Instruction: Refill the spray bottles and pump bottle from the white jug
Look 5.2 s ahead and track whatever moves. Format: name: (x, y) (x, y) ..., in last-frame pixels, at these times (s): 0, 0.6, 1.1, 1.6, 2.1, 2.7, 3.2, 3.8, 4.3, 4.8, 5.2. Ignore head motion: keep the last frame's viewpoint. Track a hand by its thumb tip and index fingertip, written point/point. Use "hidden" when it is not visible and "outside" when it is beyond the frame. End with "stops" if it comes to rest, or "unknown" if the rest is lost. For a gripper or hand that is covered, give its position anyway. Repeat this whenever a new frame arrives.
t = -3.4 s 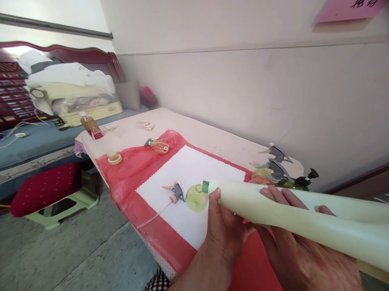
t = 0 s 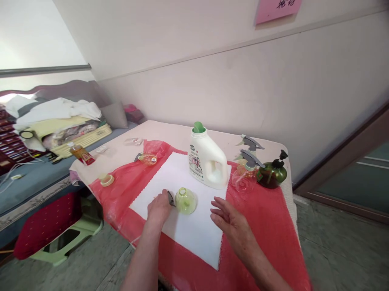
smooth yellow spray bottle: (186, 201) (186, 201) (186, 201) (186, 201) (186, 201) (186, 201) (189, 205) (206, 208) (206, 209) (207, 209) (208, 213)
gray spray head with peach trigger: (170, 198) (127, 175) (166, 174) (177, 181) (175, 176) (180, 180) (176, 178) (181, 175) (186, 178) stops
left hand: (166, 203)/(168, 197) (136, 178)/(129, 177) (173, 180)/(159, 170) (185, 186)/(178, 173) (181, 184)/(179, 179) (186, 187)/(183, 185) (184, 184)/(181, 183) (187, 180)/(186, 179) (193, 182)/(191, 181) (195, 183)/(193, 182) (196, 184)/(193, 179)
right hand: (212, 212)/(213, 199) (205, 217)/(206, 204) (205, 219)/(205, 205) (205, 220)/(204, 205) (204, 221)/(203, 206) (203, 222)/(202, 204) (186, 215)/(194, 192) (205, 221)/(215, 198) (208, 224)/(217, 199) (207, 222)/(218, 198) (209, 223)/(215, 200)

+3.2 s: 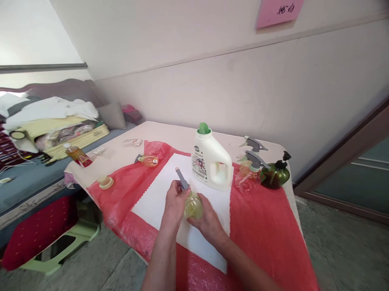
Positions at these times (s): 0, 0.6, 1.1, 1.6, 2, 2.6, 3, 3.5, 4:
smooth yellow spray bottle: (193, 207) (211, 210) (211, 211) (211, 211) (213, 215) (212, 220) (211, 212) (216, 216) (210, 209)
gray spray head with peach trigger: (182, 180) (190, 177) (196, 180) (195, 181) (197, 179) (200, 181) (193, 180) (197, 180) (190, 181)
left hand: (191, 186)/(187, 185) (196, 182)/(194, 181) (202, 184)/(199, 183) (203, 185)/(200, 184) (205, 186)/(201, 181) (207, 186)/(203, 184) (200, 183)/(195, 185) (205, 186)/(201, 187) (198, 184)/(192, 185)
right hand: (192, 218)/(200, 194) (214, 224)/(223, 200) (216, 227)/(225, 201) (216, 225)/(226, 200) (219, 226)/(223, 202) (232, 205)/(216, 211) (232, 218)/(224, 201) (235, 205)/(210, 214) (224, 220)/(223, 198)

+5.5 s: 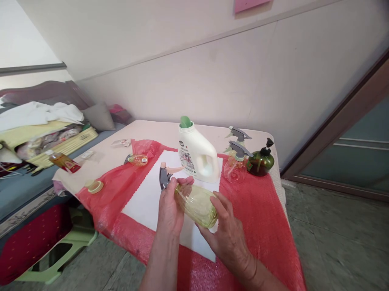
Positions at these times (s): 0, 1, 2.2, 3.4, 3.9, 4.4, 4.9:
gray spray head with peach trigger: (165, 175) (165, 177) (166, 181) (159, 185) (161, 184) (156, 183) (163, 182)
left hand: (174, 177)/(183, 182) (177, 180)/(180, 184) (177, 179)/(182, 186) (169, 177)/(175, 185) (171, 177)/(177, 184) (166, 176)/(170, 186) (173, 177)/(179, 186)
right hand: (203, 220)/(211, 197) (196, 231)/(203, 199) (211, 204)/(195, 212) (207, 219)/(208, 200) (202, 222)/(211, 196) (202, 225)/(208, 196) (201, 225)/(210, 195)

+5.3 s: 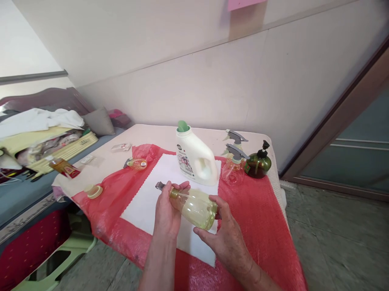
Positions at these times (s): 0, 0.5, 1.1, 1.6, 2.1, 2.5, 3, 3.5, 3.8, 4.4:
left hand: (171, 181)/(177, 189) (174, 182)/(179, 189) (176, 182)/(180, 190) (178, 185)/(180, 192) (175, 183)/(178, 190) (176, 185)/(177, 192) (177, 184)/(179, 191) (177, 184)/(179, 191) (174, 184)/(177, 190) (177, 184)/(181, 191)
right hand: (200, 227)/(209, 198) (200, 228)/(209, 197) (200, 224)/(209, 201) (215, 202)/(199, 212) (196, 227)/(201, 209) (210, 207)/(201, 207) (213, 204)/(198, 216) (215, 204)/(198, 217) (198, 223)/(207, 198) (199, 221)/(201, 209)

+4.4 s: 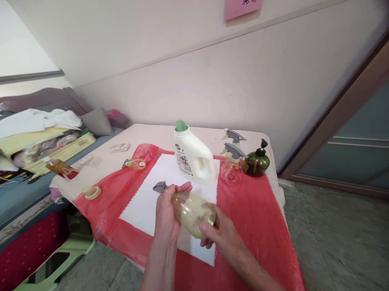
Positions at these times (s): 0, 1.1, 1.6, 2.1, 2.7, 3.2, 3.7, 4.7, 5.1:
smooth yellow spray bottle: (194, 213) (217, 235) (264, 184) (257, 183) stops
gray spray head with peach trigger: (160, 188) (209, 202) (284, 164) (265, 163) stops
ribbed yellow-green spray bottle: (138, 164) (138, 164) (138, 164) (138, 164) (138, 164) (139, 164) (132, 170) (204, 209) (200, 235)
gray spray head with green trigger: (125, 163) (125, 163) (125, 163) (125, 163) (125, 163) (125, 160) (117, 161) (174, 174) (165, 187)
left hand: (176, 184)/(179, 191) (230, 213)/(222, 198) (212, 200)/(202, 187) (208, 197)/(203, 191) (176, 181)/(176, 181) (137, 150)/(133, 150) (129, 165)/(125, 168) (200, 196)/(193, 184) (175, 185)/(185, 191)
right hand: (198, 221)/(199, 208) (216, 247)/(208, 205) (258, 184)/(271, 175) (272, 179)/(299, 169) (226, 201)/(228, 187) (215, 202)/(217, 189) (212, 204)/(210, 192) (212, 221)/(202, 188) (213, 240)/(191, 216)

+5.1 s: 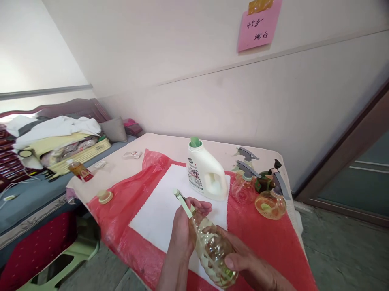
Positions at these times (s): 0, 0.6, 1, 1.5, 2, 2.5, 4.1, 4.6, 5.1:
white jug with green spout: (205, 171) (205, 171) (205, 171) (205, 171) (205, 171) (205, 171) (204, 172) (218, 189) (250, 225)
ribbed yellow-green spray bottle: (215, 254) (215, 256) (210, 234) (210, 227) (196, 230) (188, 208) (177, 220) stops
gray spray head with green trigger: (182, 200) (186, 208) (188, 204) (113, 214) (109, 212) (116, 204) (102, 211) stops
left hand: (190, 199)/(198, 206) (199, 209)/(201, 217) (193, 202)/(194, 208) (127, 205)/(134, 205) (124, 204)/(132, 205) (132, 198)/(138, 201) (121, 203)/(126, 206) stops
right hand: (229, 260)/(204, 232) (225, 253)/(205, 224) (212, 254)/(210, 221) (211, 244)/(214, 216) (202, 230)/(210, 209) (191, 211)/(198, 192) (193, 168)/(203, 167) unknown

